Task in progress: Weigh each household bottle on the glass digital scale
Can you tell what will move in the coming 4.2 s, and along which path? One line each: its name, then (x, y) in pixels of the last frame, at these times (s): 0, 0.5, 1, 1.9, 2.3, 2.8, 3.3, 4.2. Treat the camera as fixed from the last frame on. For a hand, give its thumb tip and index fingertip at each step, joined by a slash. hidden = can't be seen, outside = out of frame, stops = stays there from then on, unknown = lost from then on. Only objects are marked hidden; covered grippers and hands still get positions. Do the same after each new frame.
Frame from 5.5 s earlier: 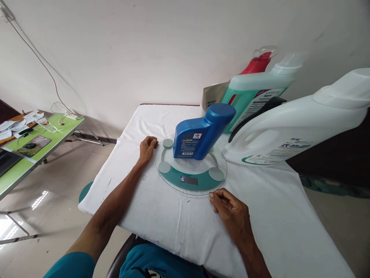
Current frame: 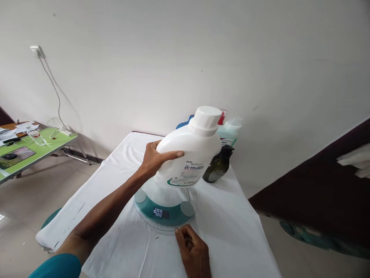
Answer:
white detergent jug: (188, 152) (168, 162) stops
left hand: (182, 154)/(175, 149) (161, 161)/(158, 157) (160, 160)/(155, 160) (127, 162)/(137, 166) (127, 161)/(137, 167) (132, 164)/(139, 170) (138, 170)/(140, 171) (137, 171)/(140, 171)
right hand: (175, 229)/(181, 244) (179, 226)/(183, 243) (178, 226)/(183, 242) (176, 226)/(181, 241) (175, 225)/(180, 241) (175, 225)/(179, 237) stops

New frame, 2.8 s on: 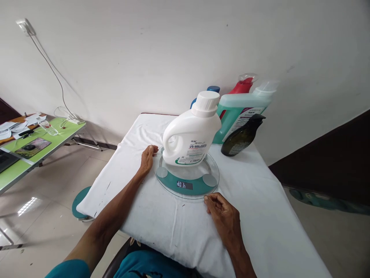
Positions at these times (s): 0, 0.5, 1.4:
left hand: (152, 144)/(158, 150) (158, 149)/(159, 150) (156, 150)/(158, 150)

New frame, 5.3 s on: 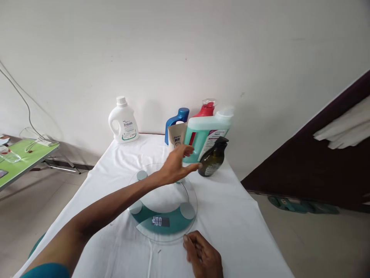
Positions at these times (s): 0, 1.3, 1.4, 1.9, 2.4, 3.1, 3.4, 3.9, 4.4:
dark green pump bottle: (213, 159) (192, 157) (176, 161) (162, 171) stops
left hand: (203, 165)/(195, 152) (202, 172)/(192, 156) (184, 177)/(177, 161) (166, 186)/(159, 172) (159, 181)/(155, 162) (124, 164)/(134, 166) (125, 165)/(135, 167) stops

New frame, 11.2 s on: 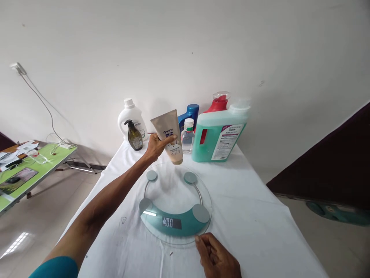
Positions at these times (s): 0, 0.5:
beige squeeze tube: (170, 137) (167, 167)
left hand: (178, 136)/(175, 137) (176, 173)/(173, 170)

